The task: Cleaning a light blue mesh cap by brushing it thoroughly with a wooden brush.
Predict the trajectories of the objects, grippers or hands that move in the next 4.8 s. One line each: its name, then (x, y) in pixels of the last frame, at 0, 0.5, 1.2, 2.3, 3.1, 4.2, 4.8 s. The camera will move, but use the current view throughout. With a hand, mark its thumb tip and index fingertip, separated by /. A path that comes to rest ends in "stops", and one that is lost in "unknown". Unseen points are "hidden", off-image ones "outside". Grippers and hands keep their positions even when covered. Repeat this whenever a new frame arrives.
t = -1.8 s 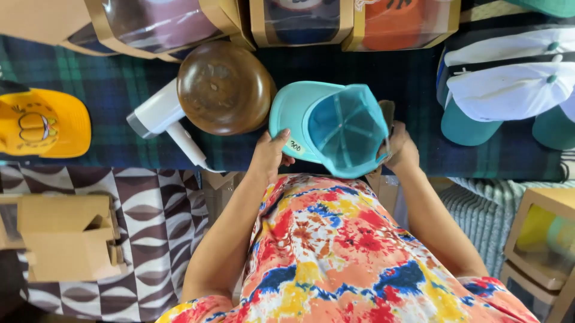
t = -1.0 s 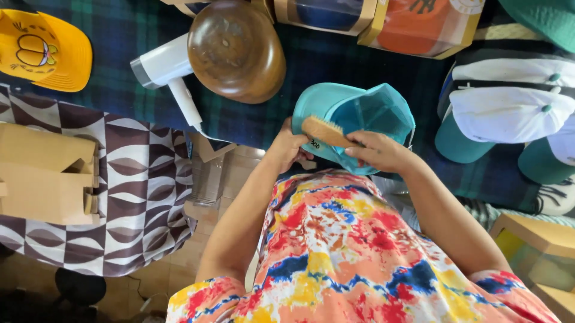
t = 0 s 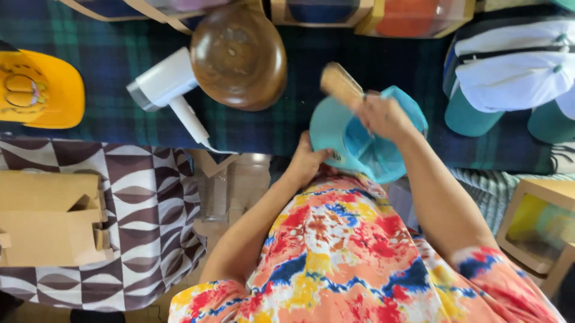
light blue mesh cap: (367, 136) (364, 113) (363, 117) (362, 120) (372, 123) (368, 122) (377, 116)
wooden brush: (345, 89) (351, 75) (364, 53) (366, 83) (340, 134) (343, 98) (331, 131)
left hand: (339, 151)/(324, 134) (330, 140)/(317, 125) (332, 139)/(322, 125) (327, 137)/(319, 128) (329, 146)/(321, 130) stops
right hand: (358, 110)/(363, 120) (360, 97)/(369, 113) (363, 73)/(370, 97) (368, 102)/(384, 112) (350, 144)/(368, 140) (350, 115)/(371, 117) (338, 141)/(362, 134)

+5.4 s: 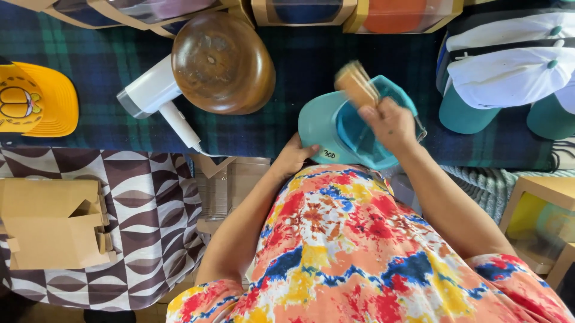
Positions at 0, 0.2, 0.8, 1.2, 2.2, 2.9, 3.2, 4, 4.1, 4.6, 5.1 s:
light blue mesh cap: (356, 126) (355, 125) (367, 121) (359, 122) (353, 123) (333, 78) (338, 80) (344, 85) (339, 84) (353, 88) (348, 91)
wooden brush: (359, 89) (349, 98) (314, 132) (332, 98) (343, 89) (354, 128) (360, 117) (344, 139) (390, 106) (344, 143) (326, 105)
left hand: (320, 145)/(315, 130) (319, 143)/(316, 130) (321, 144)/(318, 133) (322, 143)/(317, 129) (315, 119)/(311, 104) (313, 118)/(304, 113) (312, 115)/(307, 114) (310, 122)/(305, 119) (313, 124)/(307, 120) (318, 125)/(310, 118) (321, 136)/(311, 128)
right hand: (359, 110)/(379, 117) (353, 115)/(372, 118) (327, 141)/(346, 137) (339, 116)/(360, 117) (347, 104)/(371, 107) (360, 142)/(375, 144) (364, 131)/(386, 138) (352, 152)/(368, 152) (391, 124)/(409, 132) (353, 158)/(374, 158) (336, 124)/(337, 108)

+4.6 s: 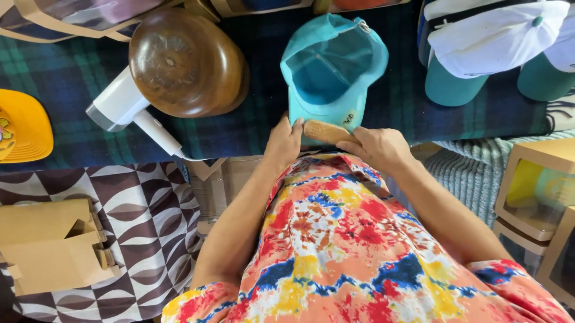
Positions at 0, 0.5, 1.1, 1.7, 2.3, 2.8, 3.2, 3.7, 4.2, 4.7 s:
light blue mesh cap: (332, 74) (328, 78) (332, 86) (329, 90) (325, 91) (325, 89) (331, 84) (334, 93) (331, 87) (329, 85)
wooden brush: (330, 133) (304, 96) (349, 84) (342, 79) (307, 112) (334, 96) (315, 108) (351, 92) (318, 94) (338, 67)
left hand: (300, 117)/(292, 111) (306, 128)/(296, 120) (308, 130)/(300, 119) (306, 135)/(299, 120) (304, 136)/(297, 124) (307, 135)/(297, 126) (301, 132)/(297, 125) (295, 134)/(291, 125) (298, 129)/(292, 122) (303, 130)/(298, 127)
right hand: (340, 147)/(363, 144) (317, 116)/(316, 98) (357, 112)/(352, 95) (358, 96)/(360, 91) (323, 121)/(325, 120) (350, 114)/(351, 107) (332, 129)/(330, 119) (367, 108)/(369, 104) (342, 112)/(335, 113) (353, 88)/(354, 84)

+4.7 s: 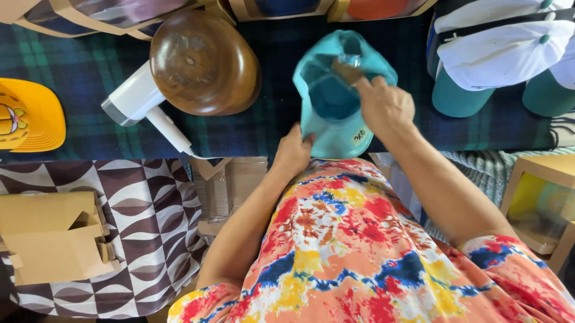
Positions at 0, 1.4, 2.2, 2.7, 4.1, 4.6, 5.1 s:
light blue mesh cap: (340, 92) (334, 90) (331, 101) (332, 102) (328, 98) (333, 94) (335, 101)
wooden brush: (349, 74) (314, 107) (325, 117) (368, 95) (354, 113) (360, 92) (345, 107)
left hand: (313, 134)/(307, 131) (304, 138)/(295, 131) (293, 116)/(298, 113) (301, 127)/(293, 124) (295, 118)/(290, 115) (301, 115)/(290, 111) (305, 116)/(291, 112)
right hand: (363, 96)/(364, 92) (328, 129)/(326, 118) (338, 137)/(344, 132) (376, 114)/(378, 112) (361, 136)/(373, 133) (365, 120)/(378, 118) (360, 129)/(368, 124)

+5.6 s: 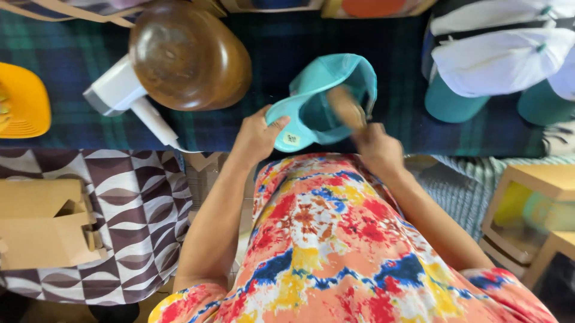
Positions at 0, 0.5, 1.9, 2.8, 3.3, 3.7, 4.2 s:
light blue mesh cap: (323, 99) (318, 99) (311, 97) (317, 95) (306, 99) (308, 97) (309, 71)
wooden brush: (348, 109) (335, 127) (331, 120) (316, 117) (335, 112) (363, 93) (325, 125)
left hand: (290, 118)/(284, 112) (282, 119)/(275, 117) (278, 117)/(274, 116) (278, 115)/(273, 112) (275, 115)/(266, 106) (268, 106)/(264, 96) (286, 74)/(246, 32)
right hand: (356, 135)/(370, 138) (348, 149)/(359, 146) (343, 142)/(355, 143) (337, 137)/(345, 134) (355, 136)/(356, 135) (369, 118)/(381, 120) (342, 144)/(358, 147)

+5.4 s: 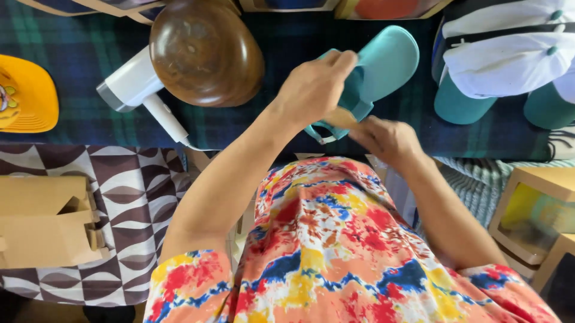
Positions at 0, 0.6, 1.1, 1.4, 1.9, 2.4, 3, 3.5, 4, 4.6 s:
light blue mesh cap: (361, 83) (355, 74) (364, 75) (360, 78) (355, 75) (359, 68) (356, 75) (359, 76) (365, 70) (356, 73)
wooden brush: (342, 118) (340, 105) (345, 110) (331, 139) (341, 101) (337, 109) (321, 122) (353, 119) (349, 104) (356, 93)
left hand: (337, 78)/(349, 69) (337, 53)/(341, 48) (341, 69)/(345, 60) (339, 72)/(343, 65) (333, 67)/(332, 62) (334, 64)/(335, 59) (333, 71)/(334, 63) (338, 73)/(339, 66) (340, 77)/(340, 70) (331, 74)/(332, 68)
right hand: (354, 136)/(359, 127) (349, 131)/(362, 126) (355, 133)/(363, 128) (351, 152)/(358, 151) (351, 122)/(359, 117) (353, 125)/(360, 123) (338, 132)/(349, 132) (364, 145)/(370, 142) (356, 123)/(371, 124) (371, 108)/(388, 115)

